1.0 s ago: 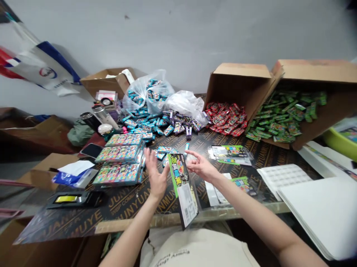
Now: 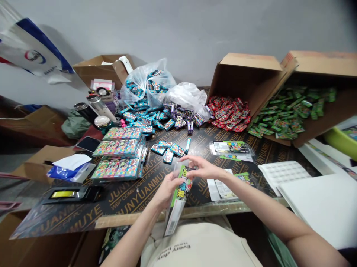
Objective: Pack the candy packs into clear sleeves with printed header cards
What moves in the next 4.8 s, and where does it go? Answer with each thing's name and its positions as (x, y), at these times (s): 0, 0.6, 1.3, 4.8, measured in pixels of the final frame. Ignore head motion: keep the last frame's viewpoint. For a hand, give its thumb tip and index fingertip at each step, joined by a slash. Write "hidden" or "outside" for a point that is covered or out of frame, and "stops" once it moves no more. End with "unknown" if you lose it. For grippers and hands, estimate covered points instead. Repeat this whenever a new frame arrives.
clear sleeve with printed card: (177, 197) (179, 182) (193, 182) (189, 173)
left hand: (184, 180)/(188, 174) (174, 164)/(177, 170) (191, 178)/(190, 169) (158, 186)/(154, 176)
right hand: (187, 177)/(180, 163) (184, 180)/(180, 172) (202, 156)/(194, 160) (196, 161)/(193, 154)

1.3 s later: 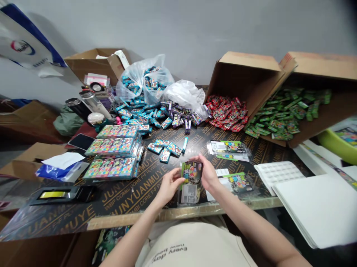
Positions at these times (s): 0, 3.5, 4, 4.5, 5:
clear sleeve with printed card: (190, 182) (186, 174) (169, 183) stops
blue candy pack: (185, 144) (185, 144) (186, 143) (175, 167) (196, 167)
left hand: (188, 179)/(187, 169) (154, 188)/(149, 178) (149, 179)/(144, 168) (179, 166)/(174, 156) (183, 192)/(181, 165)
right hand: (200, 157)/(192, 161) (193, 162)/(191, 155) (184, 152)/(187, 134) (183, 177)/(181, 156) (197, 178)/(195, 159)

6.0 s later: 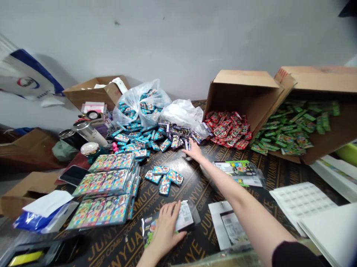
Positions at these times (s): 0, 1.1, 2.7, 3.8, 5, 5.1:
clear sleeve with printed card: (169, 222) (170, 225) (182, 215) (173, 235) (182, 220) (181, 218)
purple candy pack: (187, 145) (199, 205) hidden hidden hidden hidden
red candy pack: hidden hidden (230, 142) (203, 224) (203, 212) (202, 210)
left hand: (184, 235)/(182, 202) (199, 199)/(194, 196) (182, 225)/(184, 200) (201, 214)/(193, 188) (190, 230)/(183, 195) (190, 226)/(182, 193)
right hand: (185, 150)/(190, 139) (199, 191)/(194, 181) (223, 145)/(228, 137) (209, 242)/(196, 199) (207, 237)/(200, 195) (205, 231)/(202, 193)

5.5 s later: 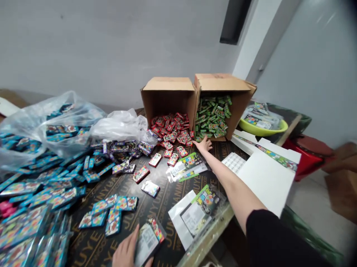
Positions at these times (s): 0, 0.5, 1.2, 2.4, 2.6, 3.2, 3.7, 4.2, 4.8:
clear sleeve with printed card: (142, 246) (143, 246) outside outside outside outside outside outside outside
green candy pack: hidden (197, 145) (150, 240) (155, 254) (153, 254) hidden hidden hidden hidden
left hand: (145, 254)/(137, 227) (147, 250)/(142, 224) (144, 246)/(151, 227) outside/(131, 242) outside/(130, 240) (120, 248)/(126, 245) (130, 245)/(130, 238) (134, 253)/(134, 256) (139, 247)/(140, 248)
right hand: (194, 141)/(205, 136) (194, 148)/(203, 136) (159, 252)/(146, 215) outside/(142, 238) outside/(140, 241) (144, 223)/(147, 204) (146, 228)/(145, 226) (146, 238)/(146, 238) (182, 206)/(181, 204)

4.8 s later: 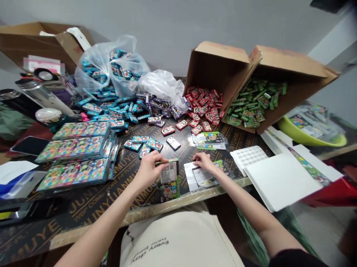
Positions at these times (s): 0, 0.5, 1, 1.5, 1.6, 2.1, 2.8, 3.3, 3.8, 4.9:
clear sleeve with printed card: (169, 180) (166, 182) (165, 184) (166, 181) (163, 180) (147, 178) (158, 182) (155, 186) (153, 186) (123, 176)
left hand: (168, 163)/(168, 164) (168, 165)/(166, 166) (164, 166)/(165, 167) (167, 165)/(167, 163) (157, 165)/(160, 160) (160, 196)/(166, 178) (157, 165)/(157, 161) (158, 167)/(158, 163) (153, 167)/(157, 167) (127, 184)/(124, 171)
right hand: (194, 164)/(194, 162) (195, 162)/(196, 164) (162, 163)/(165, 164) (169, 153)/(167, 148) (182, 149)/(179, 145) (197, 162)/(197, 162) (194, 153)/(196, 154) (164, 160)/(169, 153) (158, 155)/(163, 155) (180, 146)/(179, 139)

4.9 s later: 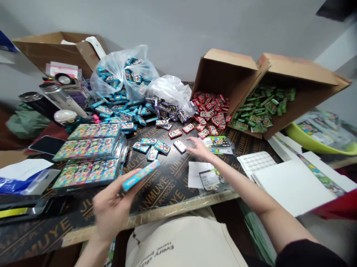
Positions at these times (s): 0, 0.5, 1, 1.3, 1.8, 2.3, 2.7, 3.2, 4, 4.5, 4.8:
clear sleeve with printed card: (141, 177) (83, 173) stops
clear sleeve with printed card: hidden (213, 143) (157, 186) (164, 194) (168, 189) (169, 190) (168, 180) (169, 168) (175, 186) (177, 186) (179, 188)
left hand: (141, 185)/(139, 172) (118, 180)/(113, 167) (158, 159)/(173, 160) (168, 168)/(177, 163) (174, 184)/(180, 172) (176, 184)/(178, 173) (169, 171)/(171, 174) (168, 174)/(168, 168) (169, 173)/(170, 169) (171, 171)/(173, 174) (174, 184)/(180, 178)
right hand: (187, 150)/(186, 142) (212, 150)/(206, 146) (180, 194)/(169, 189) (172, 166)/(174, 156) (183, 184)/(173, 163) (179, 181)/(170, 164) (172, 166)/(168, 159) (174, 180)/(172, 173) (182, 164)/(179, 163) (181, 166)/(180, 167) (190, 179)/(184, 173)

